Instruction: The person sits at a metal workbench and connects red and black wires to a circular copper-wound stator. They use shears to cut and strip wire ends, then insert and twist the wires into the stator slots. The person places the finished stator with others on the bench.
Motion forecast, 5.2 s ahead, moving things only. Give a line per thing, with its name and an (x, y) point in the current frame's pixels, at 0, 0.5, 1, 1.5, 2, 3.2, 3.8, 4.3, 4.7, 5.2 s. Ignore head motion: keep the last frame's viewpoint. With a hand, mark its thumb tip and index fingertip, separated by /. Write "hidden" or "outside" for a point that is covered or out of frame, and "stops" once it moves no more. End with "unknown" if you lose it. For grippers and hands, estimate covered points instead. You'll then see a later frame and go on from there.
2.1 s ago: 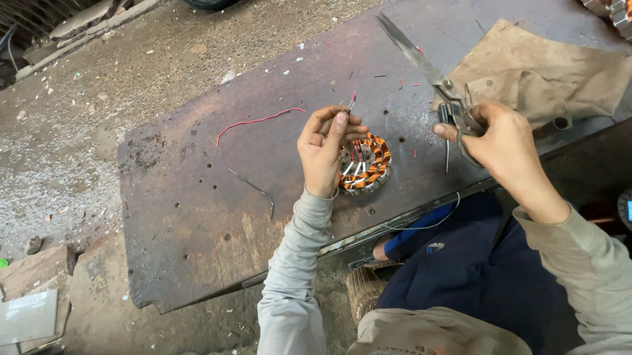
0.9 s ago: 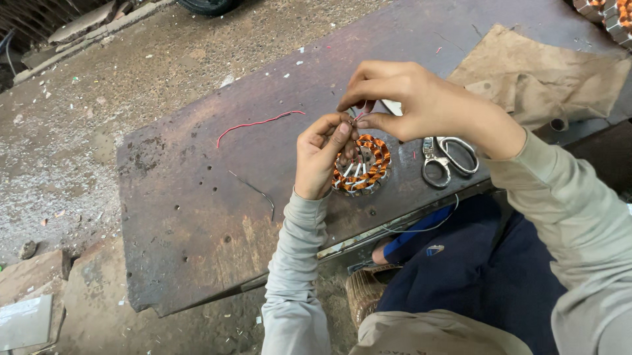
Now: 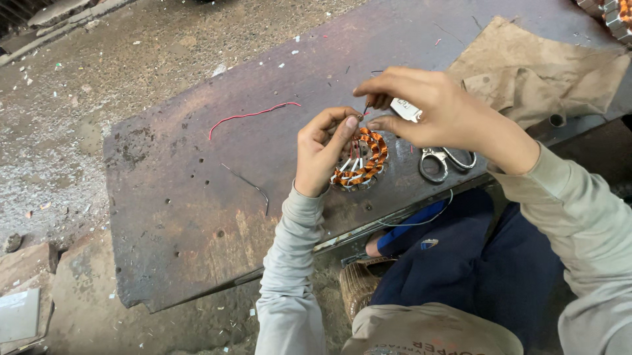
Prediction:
red and black lead wires: (361, 118) (363, 129) (367, 134) (369, 137) (370, 142) (367, 157) (377, 159) (382, 171) (382, 179) (378, 174)
left hand: (350, 123)/(355, 117) (359, 131)/(360, 123) (359, 135)/(363, 128) (361, 140)/(365, 133) (363, 143)/(366, 140) (364, 155)/(367, 154) (367, 160)/(367, 155) (373, 173)/(373, 162) (374, 181)/(374, 173) (372, 177)/(372, 167)
right hand: (375, 126)/(365, 95) (365, 113)/(389, 143) (382, 135)/(380, 125) (380, 135)/(388, 122) (375, 137)/(382, 151) (476, 95)/(479, 96) (386, 165)/(389, 157) (401, 178)/(403, 165) (402, 188)/(392, 178) (388, 177)/(386, 178)

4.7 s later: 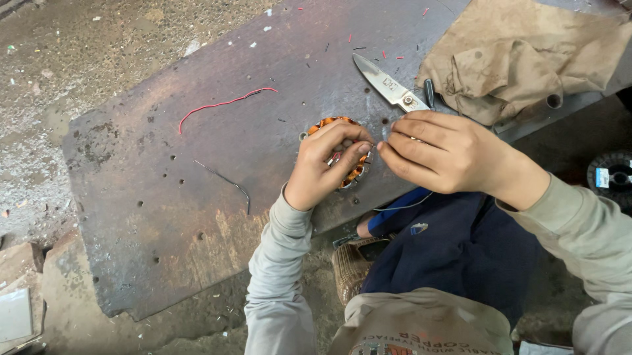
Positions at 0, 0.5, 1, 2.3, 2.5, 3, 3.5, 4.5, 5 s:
thin bent dark wire: (229, 180) (229, 180) (229, 180) (229, 180) (229, 180) (229, 180) (229, 180) (175, 209) (277, 233)
red and black lead wires: (374, 147) (370, 139) (368, 142) (368, 147) (368, 145) (368, 146) (371, 151) (304, 167) (304, 167)
left hand: (366, 148)/(365, 140) (364, 145)/(362, 134) (361, 145)/(357, 135) (361, 150)/(360, 140) (360, 148)/(358, 138) (360, 149)/(358, 139) (362, 156)/(360, 143) (153, 185)/(136, 184) (254, 221)/(248, 212)
right hand: (398, 154)/(385, 146) (382, 140)/(380, 141) (379, 148)/(383, 139) (382, 154)/(380, 143) (376, 154)/(380, 142) (380, 156)/(380, 145) (379, 163)/(383, 153) (352, 244)/(348, 234) (303, 257)/(311, 223)

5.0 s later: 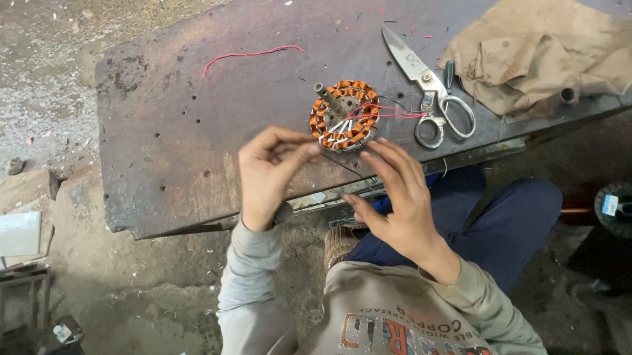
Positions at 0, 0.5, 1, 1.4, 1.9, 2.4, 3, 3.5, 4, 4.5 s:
copper-wound stator: (345, 116) (345, 116) (362, 134) (365, 134) (357, 136) (367, 133) (371, 129) stops
thin bent dark wire: (341, 164) hidden hidden hidden hidden hidden hidden (398, 90) (396, 88) (390, 83)
left hand: (308, 154)/(305, 144) (332, 119)/(320, 79) (361, 130)/(364, 108) (372, 136)/(379, 112) (367, 140)/(367, 114) (356, 123)/(360, 107) (356, 121)/(350, 102) (355, 130)/(348, 110) stops
right hand: (352, 196)/(372, 164) (425, 133)/(430, 129) (449, 113)/(429, 97) (452, 125)/(433, 112) (430, 134)/(420, 124) (418, 129)/(412, 119) (417, 117)/(403, 103) (411, 89)/(400, 82) (413, 83)/(407, 78) (417, 87)/(412, 81)

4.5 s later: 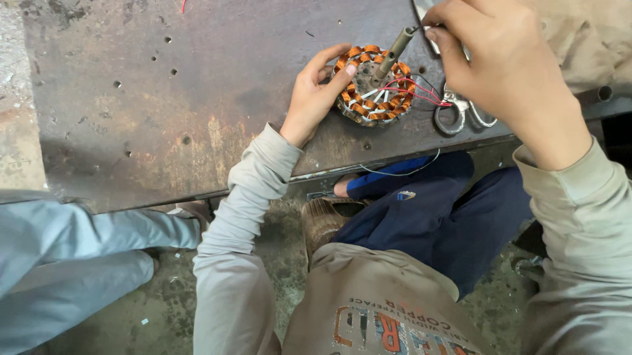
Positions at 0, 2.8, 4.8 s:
copper-wound stator: (373, 85) (378, 97) (380, 95)
left hand: (351, 71)/(349, 47) (357, 82)/(353, 60) (358, 80)/(355, 57)

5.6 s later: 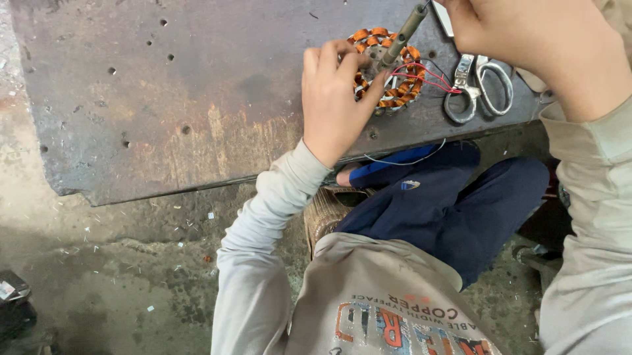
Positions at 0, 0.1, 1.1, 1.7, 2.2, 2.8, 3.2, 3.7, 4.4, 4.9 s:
copper-wound stator: (386, 70) (386, 65) (416, 89) (426, 55) outside stops
red and black lead wires: (428, 76) (428, 76) hidden hidden (478, 30) (466, 26) (434, 31) (417, 42) (392, 24) (415, 11)
left hand: (383, 71)/(367, 57) (383, 70)/(367, 65) (397, 48)/(392, 27) (394, 55)/(385, 48) (395, 41)/(387, 38) (405, 43)/(403, 29) (411, 47)/(413, 30) (408, 55)/(420, 42) (389, 27)/(390, 7) (400, 22)/outside

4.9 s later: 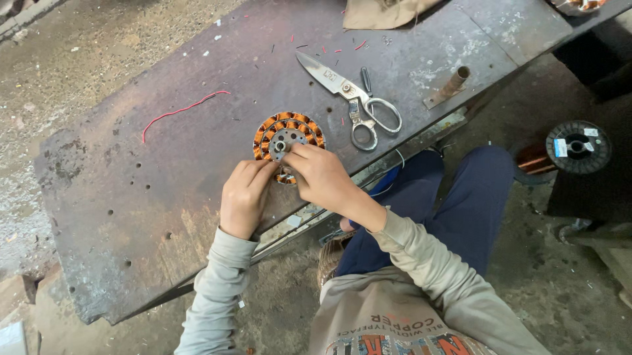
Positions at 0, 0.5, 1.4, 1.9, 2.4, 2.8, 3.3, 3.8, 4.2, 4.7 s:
red and black lead wires: (280, 163) (283, 165) (283, 180) (281, 180) (278, 185) (276, 189) (274, 186) (274, 188) (275, 183) (275, 181)
left hand: (271, 176)/(274, 160) (270, 182)/(277, 163) (262, 198)/(271, 177) (266, 197)/(273, 179) (273, 184)/(278, 194) (269, 188)/(276, 196) (263, 206)/(268, 186) (271, 193)/(272, 191) (262, 204)/(266, 182) (269, 190)/(272, 188)
right hand: (295, 171)/(283, 157) (295, 173)/(286, 162) (290, 183)/(288, 178) (286, 183)/(285, 177) (284, 187)/(283, 181) (283, 193)/(279, 185) (281, 192)/(277, 182) (280, 190)/(277, 182) (281, 187)/(278, 178) (281, 184)/(281, 177)

